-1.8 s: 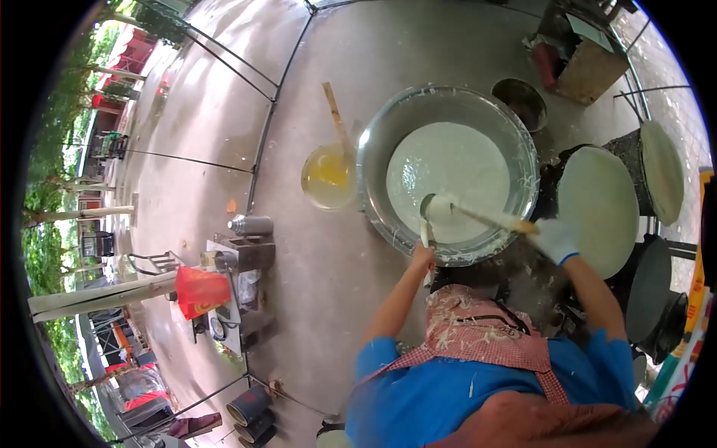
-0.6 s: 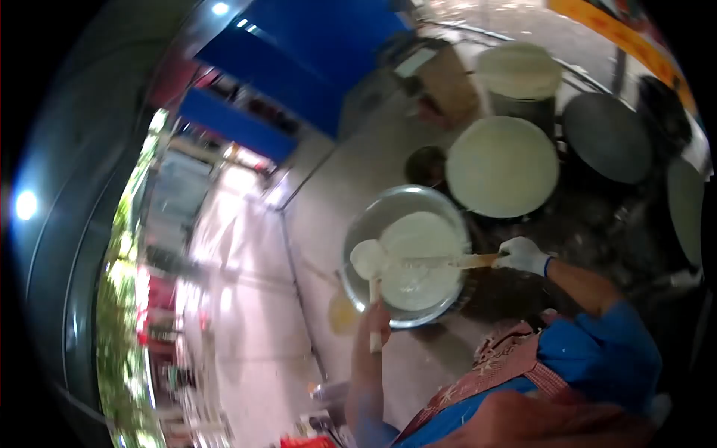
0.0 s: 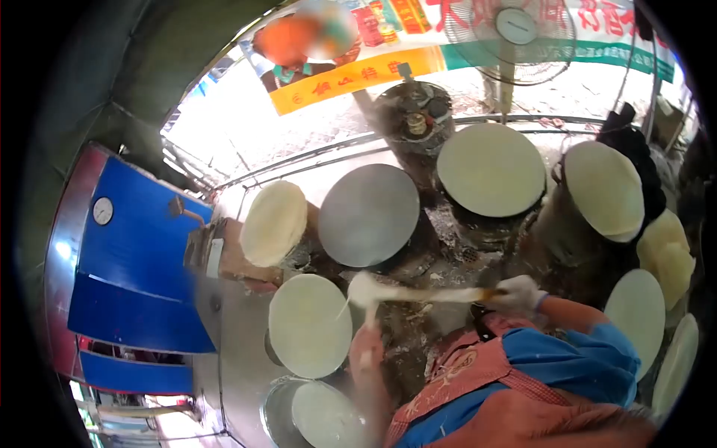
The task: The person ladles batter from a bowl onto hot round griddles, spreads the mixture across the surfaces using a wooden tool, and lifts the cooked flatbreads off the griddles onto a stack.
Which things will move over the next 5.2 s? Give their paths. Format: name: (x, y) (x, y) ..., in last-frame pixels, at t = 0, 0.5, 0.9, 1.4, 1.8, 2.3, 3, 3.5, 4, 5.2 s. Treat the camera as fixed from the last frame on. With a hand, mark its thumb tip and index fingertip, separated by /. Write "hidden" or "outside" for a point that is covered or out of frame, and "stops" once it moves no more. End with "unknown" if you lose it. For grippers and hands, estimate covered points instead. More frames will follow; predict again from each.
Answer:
metal ladle with wooden handle: (369, 315) (349, 211) (300, 187) (336, 286) (338, 289) (341, 285) (351, 309) (354, 323) (360, 337) (333, 387)
long flat wooden spreader: (443, 295) (393, 195) (385, 179) (356, 212) (352, 211) (375, 169) (366, 185) (342, 206) (351, 225) (407, 230)
left hand: (358, 328)/(371, 319) (356, 221)/(341, 210) (321, 216)/(306, 204) (350, 317)/(338, 303) (355, 317)/(343, 308) (362, 312)/(345, 305) (377, 327)/(358, 325) (380, 339)/(362, 337) (388, 355)/(371, 352) (357, 415)/(353, 400)
right hand: (494, 299)/(499, 293) (432, 214)/(433, 209) (415, 201)/(416, 199) (377, 221)/(382, 221) (387, 217)/(389, 217) (398, 185)/(400, 188) (389, 180)/(393, 183) (380, 187)/(382, 189) (383, 191)/(388, 191) (425, 253)/(429, 253)

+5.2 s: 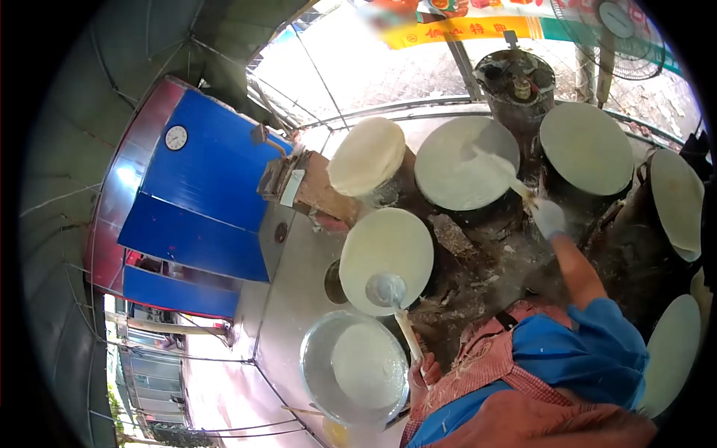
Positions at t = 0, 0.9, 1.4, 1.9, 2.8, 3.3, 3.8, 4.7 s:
metal ladle with wooden handle: (402, 323) (457, 270) (447, 271) (426, 279) (461, 188) (482, 237) (593, 265) (619, 236)
long flat wooden spreader: (510, 179) (494, 183) (480, 157) (510, 152) (492, 182) (522, 213) (658, 234) hidden
left hand: (418, 358)/(418, 342) (460, 301)/(462, 296) (455, 299)/(454, 309) (431, 301)/(430, 314) (462, 197)/(461, 207) (476, 253)/(489, 246) (580, 273)/(574, 283) (606, 240)/(599, 242)
right hand: (523, 206)/(526, 208) (528, 197)/(530, 196) (504, 167)/(509, 170) (525, 171)/(526, 173) (520, 208)/(524, 207) (554, 251)/(558, 241) (666, 291)/(672, 289) unknown

